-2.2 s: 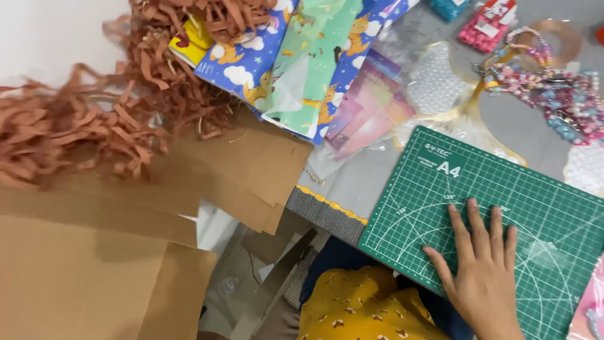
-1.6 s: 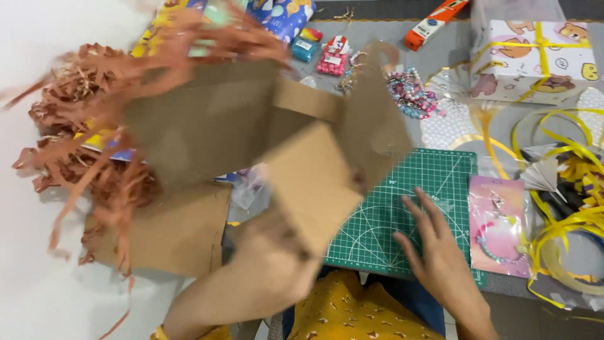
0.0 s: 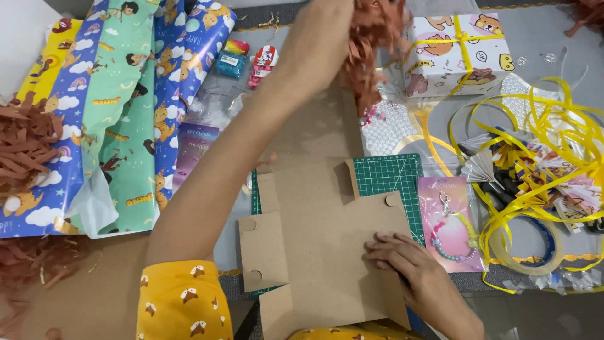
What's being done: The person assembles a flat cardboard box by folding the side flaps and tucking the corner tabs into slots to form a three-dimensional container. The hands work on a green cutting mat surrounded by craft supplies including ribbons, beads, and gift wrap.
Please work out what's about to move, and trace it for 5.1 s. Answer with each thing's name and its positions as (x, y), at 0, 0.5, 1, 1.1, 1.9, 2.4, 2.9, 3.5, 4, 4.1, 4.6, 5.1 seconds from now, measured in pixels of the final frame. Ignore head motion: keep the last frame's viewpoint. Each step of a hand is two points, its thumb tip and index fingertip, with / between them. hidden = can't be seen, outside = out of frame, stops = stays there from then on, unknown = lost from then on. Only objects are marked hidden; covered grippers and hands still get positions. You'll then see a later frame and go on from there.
brown cardboard box blank: (321, 212) (319, 214) (320, 213) (320, 213) (327, 213) (332, 233) (339, 242) (339, 232) (333, 227) (333, 227) (331, 237) (330, 238)
bunch of brown shredded paper: (376, 42) (32, 127) (0, 175) outside outside outside outside (8, 197) (17, 196) stops
left hand: (319, 35)/(355, 3) outside outside outside (284, 168)/(257, 87) (173, 127)/(185, 124) (238, 144)/(239, 144) outside outside outside (118, 223)/(131, 182) (197, 169)/(203, 141)
right hand: (380, 265)/(365, 255) (385, 263)/(371, 252) (389, 248)/(367, 221) (373, 203)/(363, 178) (377, 156)/(384, 139) (398, 210)/(378, 199) (391, 209)/(379, 196) (386, 205)/(374, 181) (395, 201)/(373, 185) (389, 203)/(372, 185) (400, 200)/(370, 193) (399, 199)/(365, 193)

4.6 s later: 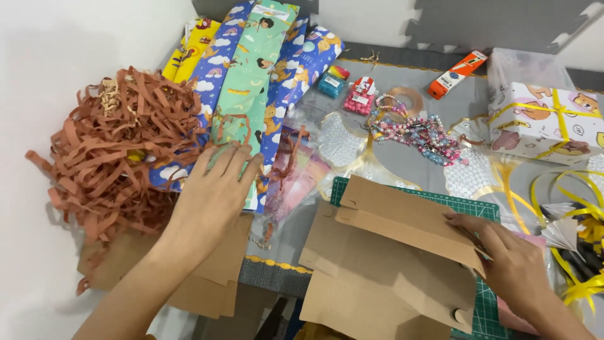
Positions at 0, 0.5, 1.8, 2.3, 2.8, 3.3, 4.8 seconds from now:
brown cardboard box blank: (392, 260) (390, 261) (380, 223) (378, 225) (375, 232) (378, 237) (385, 237)
left hand: (230, 190)/(258, 157) (280, 165)/(293, 142) (215, 292)/(205, 243) (351, 293)/(370, 276) outside/(386, 266) outside/(390, 267) (349, 273)/(332, 253)
right hand: (483, 238)/(456, 222) (481, 236)/(450, 222) (454, 154)/(457, 149) (400, 301)/(392, 261) (384, 316)/(393, 263) (408, 254)/(427, 202) (434, 274)/(448, 259)

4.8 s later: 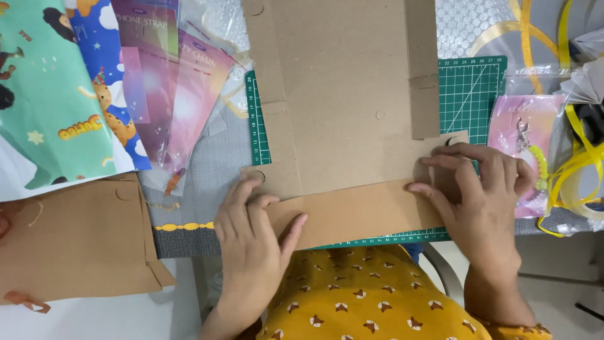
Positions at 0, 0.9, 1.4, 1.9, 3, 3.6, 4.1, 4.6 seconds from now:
brown cardboard box blank: (349, 132) (344, 126) (346, 124) (348, 121) (356, 122) (353, 120) (356, 126) (359, 127)
left hand: (303, 213)/(275, 196) (305, 205)/(286, 158) (397, 243)/(398, 178) (393, 246)/(403, 183) (397, 245)/(397, 172) (370, 254)/(350, 172) (308, 252)/(293, 200) (320, 233)/(267, 206)
right hand: (412, 184)/(430, 161) (364, 234)/(367, 181) (401, 229)/(440, 177) (415, 218)/(447, 183) (438, 270)/(487, 179) (338, 263)/(355, 177) (351, 247)/(361, 172) (366, 250)/(375, 189)

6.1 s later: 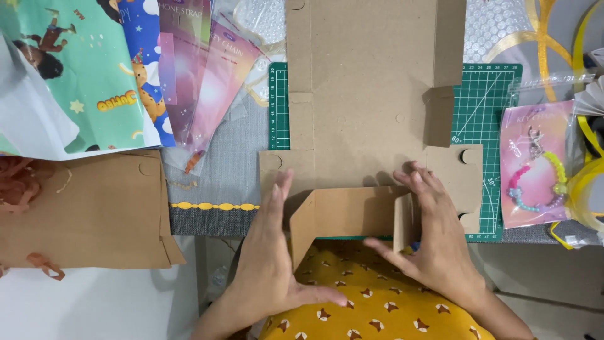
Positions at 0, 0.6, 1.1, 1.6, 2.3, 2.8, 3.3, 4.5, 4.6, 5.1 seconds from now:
brown cardboard box blank: (368, 123) (353, 125) (352, 123) (351, 112) (354, 111) (350, 172) (372, 152) (358, 148) stops
left hand: (344, 289)/(276, 187) (281, 238)/(293, 225) (314, 266)/(306, 237) (325, 215)/(318, 167) (348, 237)/(354, 188) (329, 277)/(336, 256) (360, 181)/(348, 126) (327, 176)/(302, 133) (325, 180)/(309, 132) (343, 238)/(340, 168)
right hand: (373, 240)/(415, 172) (491, 242)/(512, 228) (448, 249)/(448, 230) (418, 208)/(425, 168) (374, 233)/(395, 146) (429, 301)/(411, 230) (459, 170)/(482, 138) (420, 160)/(446, 119) (376, 194)/(406, 132) (356, 209)/(368, 142)

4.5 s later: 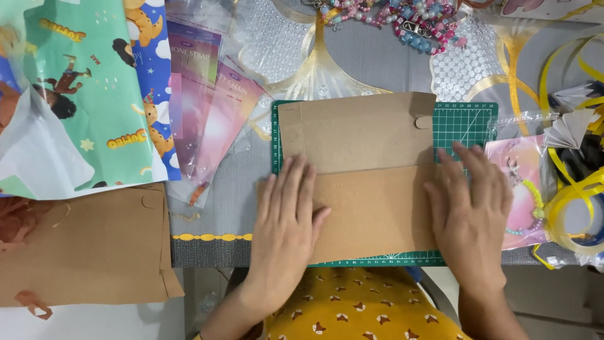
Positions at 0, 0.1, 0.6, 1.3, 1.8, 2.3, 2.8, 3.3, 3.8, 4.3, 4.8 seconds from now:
brown cardboard box blank: (359, 179) (359, 180) (356, 179) (370, 186) (371, 186) (358, 179) (359, 183) (357, 185) (364, 179) (350, 181) (352, 176)
left hand: (330, 206)/(307, 166) (328, 209)/(314, 165) (347, 265)/(343, 199) (357, 211)/(340, 163) (391, 227)/(382, 167) (387, 226)/(382, 167) (384, 223)/(378, 167) (380, 225)/(384, 177) (387, 263)/(378, 273) (234, 245)/(263, 234) (353, 289)/(344, 247)
right hand: (416, 189)/(438, 153) (377, 222)/(403, 165) (359, 237)/(368, 174) (367, 254)/(389, 201) (423, 252)/(485, 184) (360, 211)/(384, 142) (370, 167)/(399, 109) (383, 262)/(414, 197) (445, 229)/(465, 206) (472, 223)/(467, 201) (444, 242)/(449, 217)

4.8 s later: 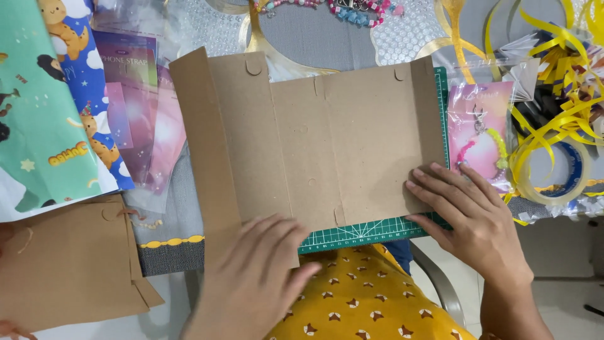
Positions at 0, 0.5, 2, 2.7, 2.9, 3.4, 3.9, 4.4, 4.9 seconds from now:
brown cardboard box blank: (307, 156) (304, 152) (310, 144) (315, 144) (312, 143) (334, 144) (315, 143) (315, 140) (315, 145)
left hand: (316, 266)/(305, 227) (336, 209)/(366, 178) (310, 202)/(314, 174) (322, 262)/(281, 200) (264, 252)/(272, 213) (316, 266)/(303, 219) (251, 234)/(236, 215) (272, 204)/(243, 180) (313, 273)/(266, 205)
right hand: (409, 210)/(409, 183) (415, 178)/(410, 169) (337, 197)/(356, 157) (340, 198)/(362, 152) (344, 202)/(327, 195) (324, 245)/(317, 195) (328, 213)/(315, 184) (320, 195)/(316, 152) (321, 193)/(310, 151)

